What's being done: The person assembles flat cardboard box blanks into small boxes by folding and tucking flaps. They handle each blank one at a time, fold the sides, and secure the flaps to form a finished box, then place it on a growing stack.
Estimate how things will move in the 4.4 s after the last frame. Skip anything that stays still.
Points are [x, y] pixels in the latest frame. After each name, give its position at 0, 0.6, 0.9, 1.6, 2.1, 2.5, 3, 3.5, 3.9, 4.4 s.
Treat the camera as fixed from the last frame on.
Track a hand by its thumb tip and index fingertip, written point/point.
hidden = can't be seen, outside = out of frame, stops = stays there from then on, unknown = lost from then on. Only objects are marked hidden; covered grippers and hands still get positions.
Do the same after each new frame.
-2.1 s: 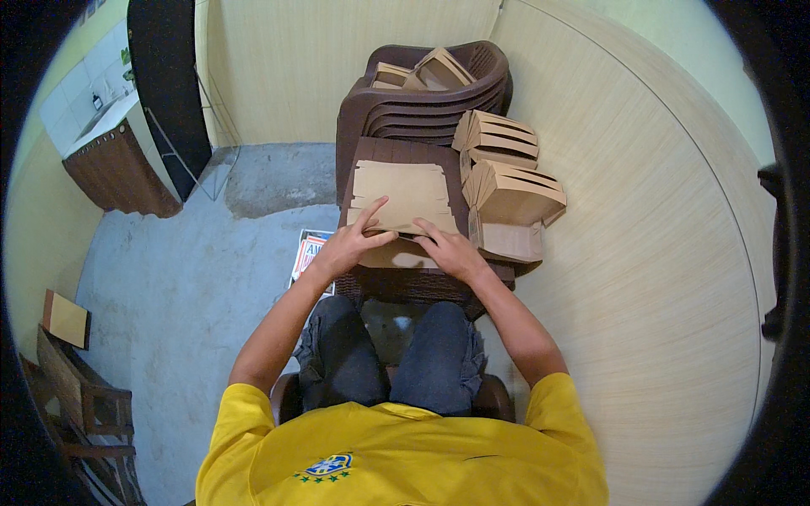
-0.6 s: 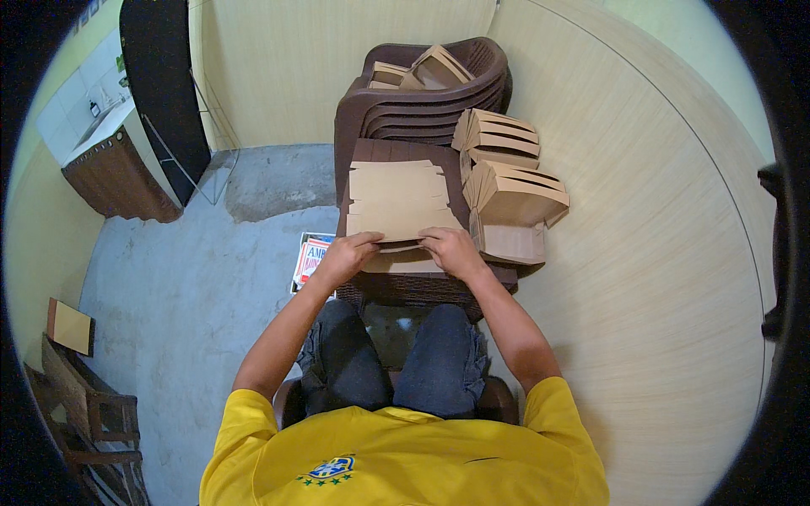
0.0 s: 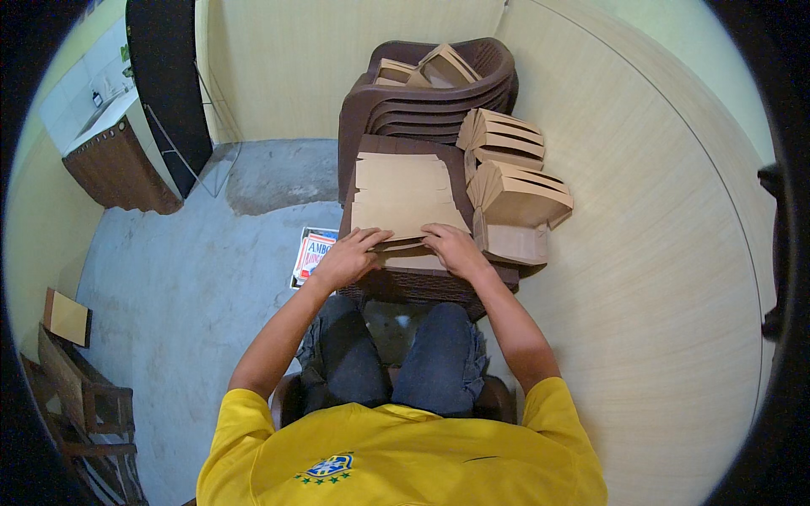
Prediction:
left hand: [380, 267]/[375, 258] [375, 247]/[383, 230] [370, 264]/[384, 251] [368, 265]/[382, 241] [369, 254]/[375, 246] [370, 247]/[373, 240] [367, 269]/[376, 249] [369, 259]/[375, 248] [373, 260]/[373, 254] [375, 251]/[372, 247]

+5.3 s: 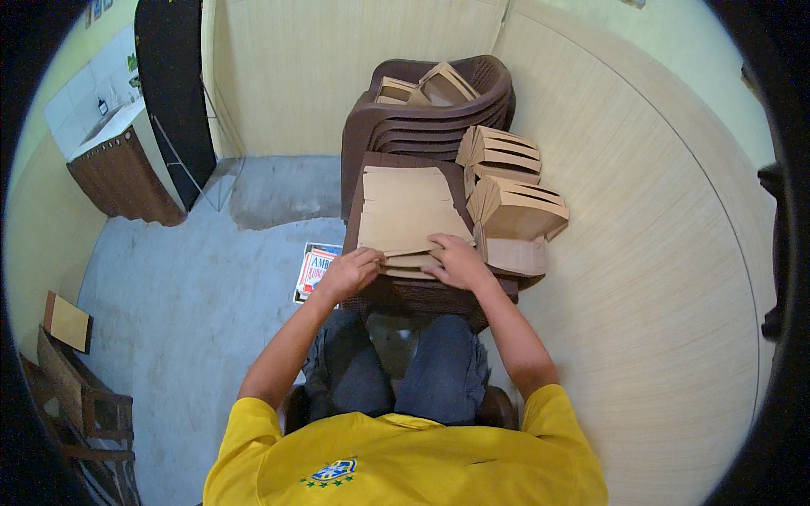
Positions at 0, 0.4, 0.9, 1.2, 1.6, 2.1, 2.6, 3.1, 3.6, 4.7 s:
flat cardboard box blank: [406, 211] [407, 222] [407, 218] [407, 214] [409, 214] [399, 212] [368, 239] [371, 243] [369, 242] [372, 233]
stack of flat cardboard blanks: [405, 268] [410, 278] [417, 185] stops
left hand: [380, 275]/[379, 266] [388, 268]/[385, 245] [387, 269]/[385, 258] [385, 262]/[384, 257] [399, 271]/[393, 262] [398, 244]/[397, 238] [410, 254]/[406, 229] [406, 257]/[404, 234] [408, 260]/[409, 244] [421, 256]/[417, 234]
right hand: [426, 271]/[433, 257] [429, 276]/[423, 259] [421, 269]/[421, 256] [424, 264]/[423, 257] [428, 261]/[424, 260] [416, 235]/[434, 211] [409, 266]/[420, 246] [396, 233]/[417, 223] [427, 223]/[434, 209] [440, 250]/[442, 244]

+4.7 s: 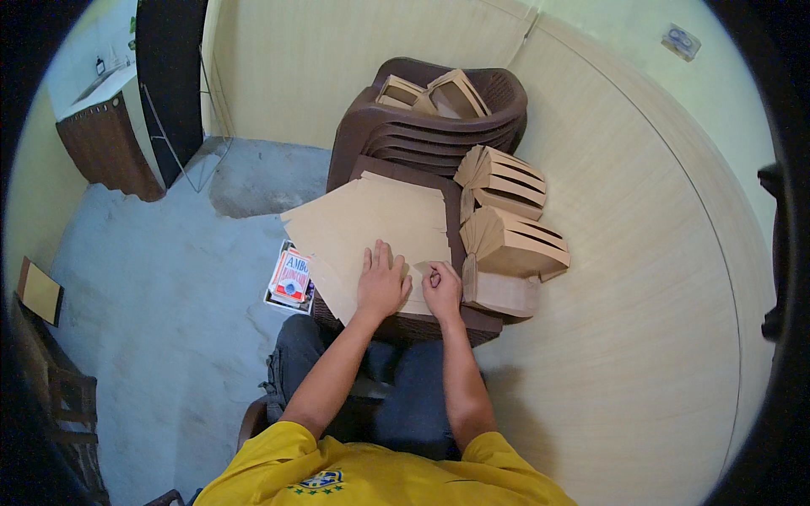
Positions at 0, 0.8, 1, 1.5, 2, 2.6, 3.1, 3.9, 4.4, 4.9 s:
flat cardboard box blank: [354, 247] [352, 248] [363, 251] [360, 255] [377, 282] [375, 273] [375, 270] [382, 270] [396, 257] [365, 244]
left hand: [405, 279]/[403, 254] [409, 280]/[405, 272] [407, 274]/[395, 258] [372, 323]/[356, 276] [413, 311]/[404, 305] [386, 282]/[391, 269] [380, 267]/[383, 248] [368, 241]/[356, 227] [388, 276]/[389, 252] [380, 267]/[380, 249]
right hand: [425, 275]/[428, 268] [419, 297]/[435, 279] [432, 286]/[441, 280] [416, 291]/[422, 286] [431, 292]/[437, 272] [388, 278]/[383, 262] [380, 316]/[410, 284] [382, 326]/[408, 271] [458, 275]/[438, 259] [372, 302]/[394, 260]

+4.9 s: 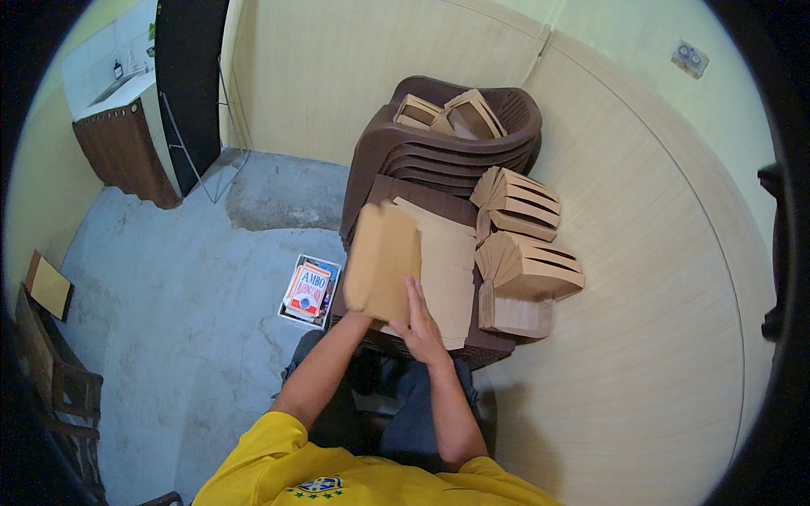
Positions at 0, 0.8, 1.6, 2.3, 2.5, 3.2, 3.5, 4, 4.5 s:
flat cardboard box blank: [382, 263] [379, 274] [379, 273] [376, 268] [379, 272] [435, 223] [406, 270] [406, 270] [407, 258]
left hand: [396, 286]/[396, 268] [396, 271]/[403, 253] [396, 271]/[403, 253] [368, 252]/[344, 228] [353, 254]/[321, 234] [316, 224]/[306, 207] [373, 270]/[361, 242] [381, 268]/[389, 239] [385, 319]/[379, 309]
right hand: [388, 321]/[411, 279] [383, 334]/[417, 300] [382, 330]/[416, 293] [400, 300]/[424, 274] [410, 293]/[431, 268] [449, 279]/[446, 261] [401, 310]/[402, 291] [428, 283]/[442, 240] [423, 317]/[419, 307]

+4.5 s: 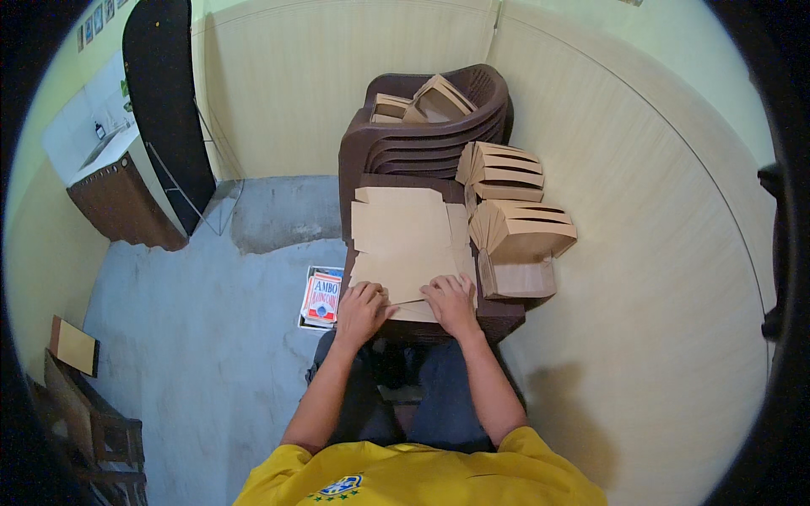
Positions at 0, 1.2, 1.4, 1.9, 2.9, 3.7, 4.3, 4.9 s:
flat cardboard box blank: [402, 245] [374, 250] [377, 249] [373, 248] [383, 258] [383, 260] [384, 261] [385, 269]
left hand: [392, 306]/[385, 298] [398, 294]/[397, 287] [395, 300]/[395, 290] [411, 276]/[407, 271] [429, 295]/[427, 282] [436, 296]/[417, 254] [426, 290]/[422, 265] [418, 279]/[409, 256]
right hand: [429, 298]/[424, 290] [425, 256]/[450, 242] [433, 265]/[448, 249] [437, 265]/[443, 255] [435, 322]/[459, 292] [439, 280]/[464, 254] [417, 316]/[445, 279] [439, 265]/[451, 244]

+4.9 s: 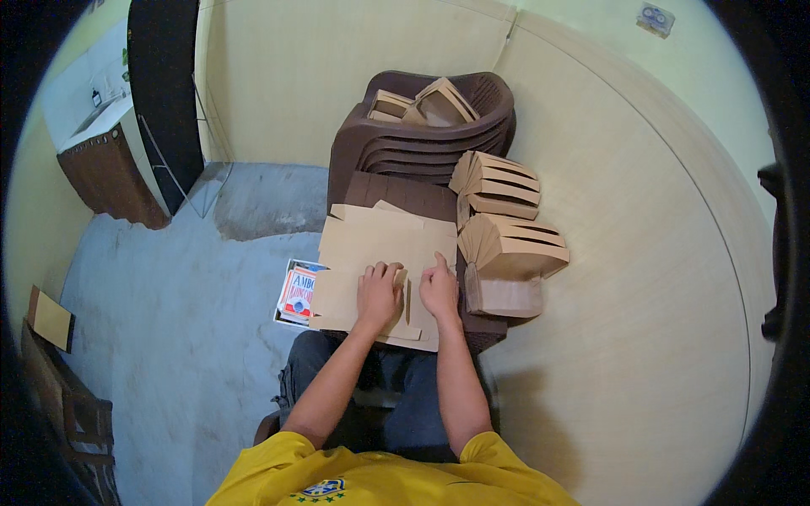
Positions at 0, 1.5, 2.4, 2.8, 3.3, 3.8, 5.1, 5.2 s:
flat cardboard box blank: [368, 272] [360, 302] [364, 304] [364, 304] [365, 303] [366, 304] [347, 293] [343, 278]
right hand: [425, 273]/[438, 253] [412, 263]/[436, 257] [405, 290]/[422, 284] [416, 247]/[430, 251] [419, 240]/[416, 237] [419, 251]/[423, 237] [432, 251]/[431, 256] [444, 256]/[437, 260]

